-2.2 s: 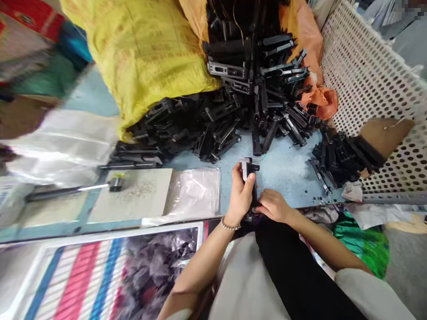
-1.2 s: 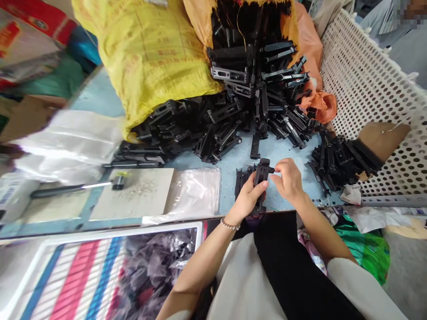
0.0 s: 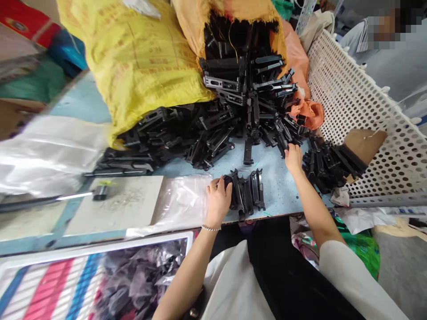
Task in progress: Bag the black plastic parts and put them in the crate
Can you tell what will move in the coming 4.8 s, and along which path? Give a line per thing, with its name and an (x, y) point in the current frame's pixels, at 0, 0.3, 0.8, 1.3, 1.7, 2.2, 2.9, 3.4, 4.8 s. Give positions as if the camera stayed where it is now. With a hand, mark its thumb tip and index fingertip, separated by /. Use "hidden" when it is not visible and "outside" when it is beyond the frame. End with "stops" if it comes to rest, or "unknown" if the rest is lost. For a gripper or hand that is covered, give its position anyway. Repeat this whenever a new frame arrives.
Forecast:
black plastic part: (282, 144) (255, 178) (236, 186) (216, 192) (219, 192) (223, 191) (223, 191) hidden hidden
black plastic part: (248, 150) (248, 150) (248, 150) (247, 149) (247, 167) (242, 193) (210, 197) (228, 197) (200, 184)
left hand: (230, 184)/(226, 176) (253, 181)/(257, 173) (242, 179)/(240, 180) (219, 187)/(213, 181) (235, 183)/(225, 170) (243, 190)/(241, 177) (218, 178)/(216, 180) (221, 190)/(226, 184) (206, 210)/(204, 209)
right hand: (287, 149)/(288, 146) (270, 181)/(265, 185) (251, 187)/(251, 194) (241, 155)/(246, 150) (256, 177)/(251, 163) (251, 179)/(251, 183) (251, 196)/(247, 186) (243, 220)/(242, 198) (219, 194)/(212, 197)

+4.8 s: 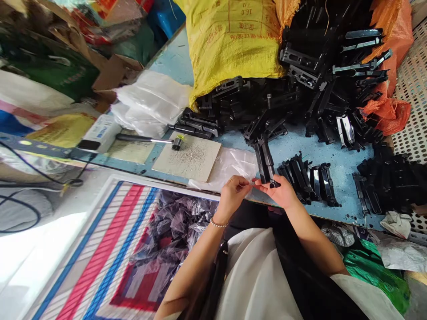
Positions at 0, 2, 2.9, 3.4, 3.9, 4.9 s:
black plastic part: (287, 176) (269, 185) (270, 180) (261, 181) (259, 182) (268, 181)
right hand: (272, 176)/(263, 177) (274, 195)/(265, 192) (275, 189)/(273, 183) (265, 188)/(261, 190) (260, 188)/(252, 191) (270, 188)/(262, 188)

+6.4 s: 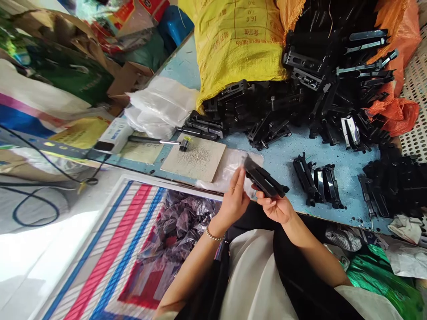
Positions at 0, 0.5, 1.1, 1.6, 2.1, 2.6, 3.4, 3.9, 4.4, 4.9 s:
black plastic part: (264, 180) (242, 211) hidden hidden hidden hidden hidden hidden hidden hidden
pair of black plastic parts: (302, 178) (302, 178) (289, 189) (293, 189) (271, 187) (264, 186) (251, 186) (244, 198) hidden hidden
pair of black plastic parts: (318, 184) (318, 184) (318, 184) (318, 184) (318, 184) (318, 184) (318, 184) (318, 184) (307, 181) (292, 181)
clear plastic bag: (243, 172) (235, 209) hidden hidden hidden hidden hidden hidden hidden hidden
clear plastic bag: hidden hidden (240, 172) (243, 172) (242, 172) (240, 173) (238, 174) (240, 191) hidden hidden
left hand: (241, 194)/(243, 172) (239, 238)/(252, 220) (242, 198)/(240, 202) (239, 173)/(235, 176) (239, 173)/(235, 167) (240, 172)/(237, 167) (227, 180)/(231, 164) (247, 228)/(259, 210) unknown
right hand: (266, 187)/(259, 187) (266, 202)/(261, 197) (286, 200)/(275, 197) (294, 201)/(299, 193) (276, 196)/(272, 197) (270, 195)/(266, 195) (257, 195)/(249, 197) (262, 207)/(257, 202) (310, 188)/(313, 183) (295, 189)/(291, 186)

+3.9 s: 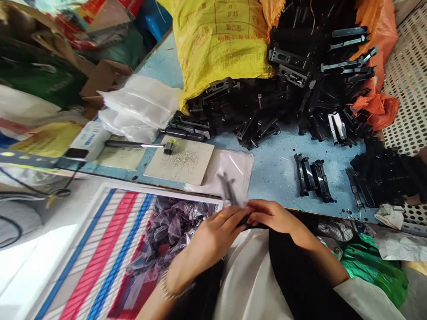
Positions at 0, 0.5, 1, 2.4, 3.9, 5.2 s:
pair of black plastic parts: (305, 174) (298, 177) (281, 178) (252, 182) (258, 181) hidden
pair of black plastic parts: (322, 180) (322, 180) (322, 180) (322, 180) (322, 180) (301, 177)
clear plastic bag: hidden (230, 172) (233, 172) (232, 172) (252, 173) hidden
right hand: (254, 206)/(249, 202) (302, 184)/(304, 179) (286, 186)/(283, 183) (259, 190)/(249, 192) (261, 187)/(257, 188) (306, 186)/(296, 184)

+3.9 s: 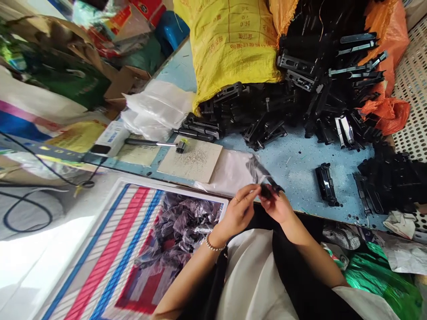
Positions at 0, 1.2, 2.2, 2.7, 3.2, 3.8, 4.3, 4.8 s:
pair of black plastic parts: (326, 184) (306, 179) (255, 187) (265, 179) (267, 187) (265, 187) hidden hidden
clear plastic bag: hidden (235, 173) (238, 171) (237, 175) (250, 176) (260, 185) hidden hidden
left hand: (247, 200)/(257, 185) (232, 217)/(227, 222) (231, 173)/(232, 171) (229, 187)/(242, 177) (249, 197)/(260, 181) (260, 214)/(278, 199) unknown
right hand: (266, 187)/(261, 188) (311, 189)/(300, 187) (264, 199)/(255, 200) (268, 190)/(257, 188) (270, 195)/(265, 197) (267, 198)/(268, 203) (279, 143)/(274, 129) (282, 132)/(270, 124)

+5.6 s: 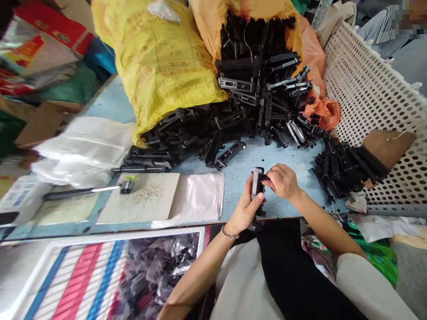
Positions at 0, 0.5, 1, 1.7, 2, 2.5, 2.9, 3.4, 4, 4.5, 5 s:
black plastic part: (258, 188) (254, 194) (250, 195) (244, 198) (257, 195) (273, 196) stops
black plastic part: hidden hidden hidden hidden hidden (282, 160) (265, 184) (251, 188) (253, 197) hidden hidden
black plastic part: hidden hidden hidden hidden hidden hidden (266, 155) (266, 155) (255, 161) (252, 190) (244, 190)
left hand: (262, 196)/(253, 174) (258, 192)/(252, 175) (258, 199)/(249, 177) (250, 184)/(251, 178) (258, 188)/(260, 187) (266, 179)/(267, 173) (273, 181)/(269, 181) (253, 177)/(254, 181) (250, 182)/(245, 171) (256, 183)/(257, 186) (245, 178)/(251, 181)
right hand: (260, 183)/(266, 180) (264, 185)/(268, 183) (263, 182)/(268, 193) (252, 226)/(259, 216) (262, 185)/(265, 185) (291, 164)/(288, 170) (274, 177)/(274, 174) (253, 212)/(259, 209) (258, 161)/(259, 167) (261, 166)/(263, 177) (251, 214)/(254, 210)

